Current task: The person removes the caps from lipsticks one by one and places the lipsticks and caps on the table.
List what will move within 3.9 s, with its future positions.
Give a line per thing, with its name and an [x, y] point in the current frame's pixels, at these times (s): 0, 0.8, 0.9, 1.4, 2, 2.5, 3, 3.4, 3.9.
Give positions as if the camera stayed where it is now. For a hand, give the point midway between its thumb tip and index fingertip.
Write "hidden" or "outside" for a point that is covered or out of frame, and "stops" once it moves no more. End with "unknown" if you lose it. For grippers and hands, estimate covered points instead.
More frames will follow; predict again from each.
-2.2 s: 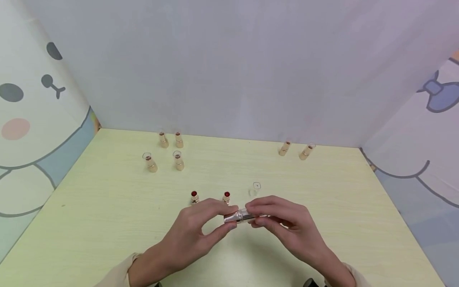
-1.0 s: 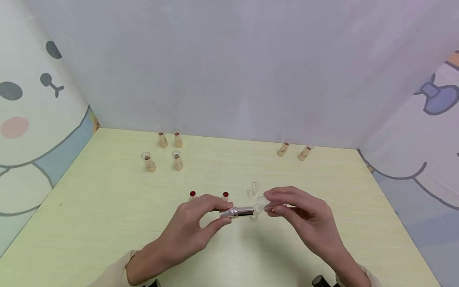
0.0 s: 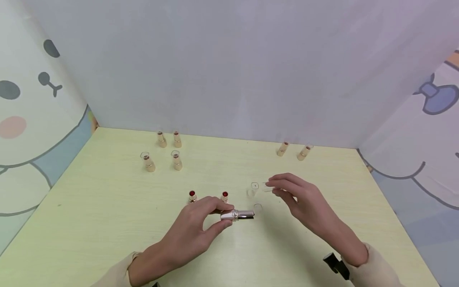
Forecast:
gold lipstick tube: [237, 215] [235, 217] [235, 217] [234, 215] [234, 214] [235, 217] [227, 218] [224, 218] [222, 218]
left hand: [232, 221] [229, 221] [229, 221] [228, 220] [230, 221] [231, 224] [224, 225] [221, 226] [220, 226]
right hand: [273, 192] [270, 193] [270, 194] [269, 196] [269, 197] [268, 194] [280, 176] [298, 157] [312, 143]

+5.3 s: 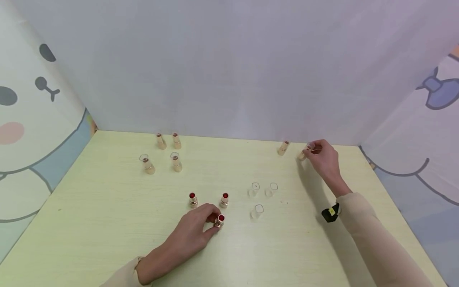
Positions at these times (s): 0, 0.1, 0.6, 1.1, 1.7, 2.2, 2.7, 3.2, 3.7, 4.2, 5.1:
gold lipstick tube: [305, 153] [305, 154] [299, 155] [279, 169] [243, 208] [228, 217] [226, 218] [231, 225] [232, 228] [221, 222] [211, 217]
clear lipstick cap: [310, 147] [310, 148] [305, 150] [287, 163] [253, 202] [241, 211] [240, 214] [244, 224] [245, 228] [263, 213] [284, 189]
left hand: [220, 228] [219, 228] [215, 228] [211, 220] [223, 220] [224, 229] [224, 230] [226, 238] [226, 239] [218, 233] [207, 224]
right hand: [310, 149] [310, 149] [304, 153] [285, 168] [249, 206] [237, 216] [238, 219] [243, 230] [246, 232] [264, 218] [285, 193]

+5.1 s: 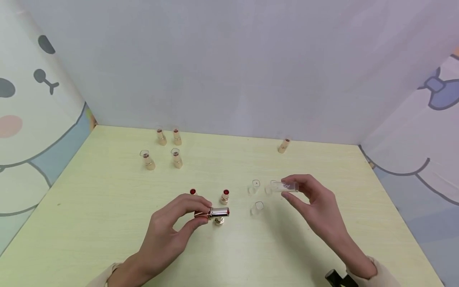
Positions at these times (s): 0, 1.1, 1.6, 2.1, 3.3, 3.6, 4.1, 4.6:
gold lipstick tube: [212, 213] [200, 206] [192, 201] [182, 195] [170, 188] [171, 187] [174, 187] [177, 189]
left hand: [208, 220] [200, 208] [193, 206] [182, 201] [168, 193] [169, 193] [172, 194] [175, 194]
right hand: [285, 190] [287, 190] [286, 191] [285, 191] [298, 157] [294, 152] [287, 148] [284, 149]

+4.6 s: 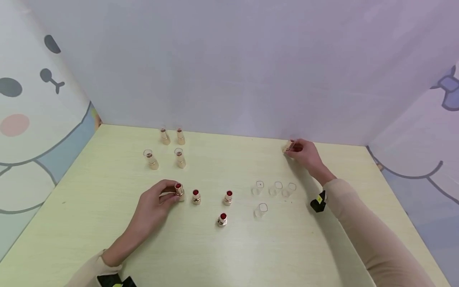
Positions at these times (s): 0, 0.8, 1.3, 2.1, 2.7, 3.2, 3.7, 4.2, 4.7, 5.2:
gold lipstick tube: [289, 147] [289, 147] [293, 148] [271, 166] [253, 200] [244, 217] [242, 223] [242, 225] [242, 226] [249, 220]
clear lipstick cap: [292, 142] [292, 142] [294, 143] [269, 160] [247, 195] [235, 217] [232, 224] [230, 226] [229, 227] [221, 215]
left hand: [177, 195] [179, 198] [177, 198] [175, 182] [215, 205] [233, 228] [236, 232] [236, 233] [235, 233] [222, 222]
right hand: [289, 150] [291, 150] [293, 152] [273, 173] [256, 208] [246, 226] [242, 230] [242, 232] [243, 232] [250, 229]

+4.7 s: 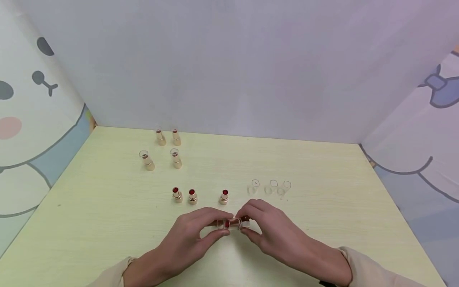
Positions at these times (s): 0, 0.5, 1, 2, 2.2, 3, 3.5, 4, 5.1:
gold lipstick tube: [237, 223] [245, 218] [250, 215] [270, 206] [273, 205] [276, 204] stops
clear lipstick cap: [224, 225] [216, 213] [212, 213] [203, 211] [202, 212] [200, 214] [200, 216] [199, 217] [198, 220]
left hand: [231, 231] [218, 220] [214, 220] [205, 218] [204, 217] [201, 219] [202, 219] [201, 223] [199, 222]
right hand: [239, 230] [246, 227] [251, 223] [270, 213] [272, 212] stops

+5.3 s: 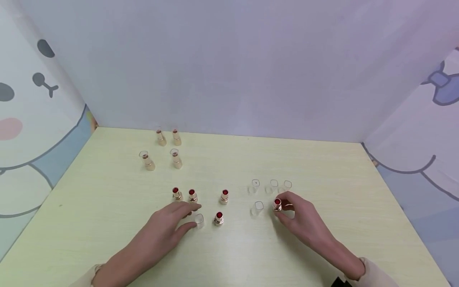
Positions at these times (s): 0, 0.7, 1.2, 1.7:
left hand: [197, 220] [186, 196] [173, 173] [171, 156]

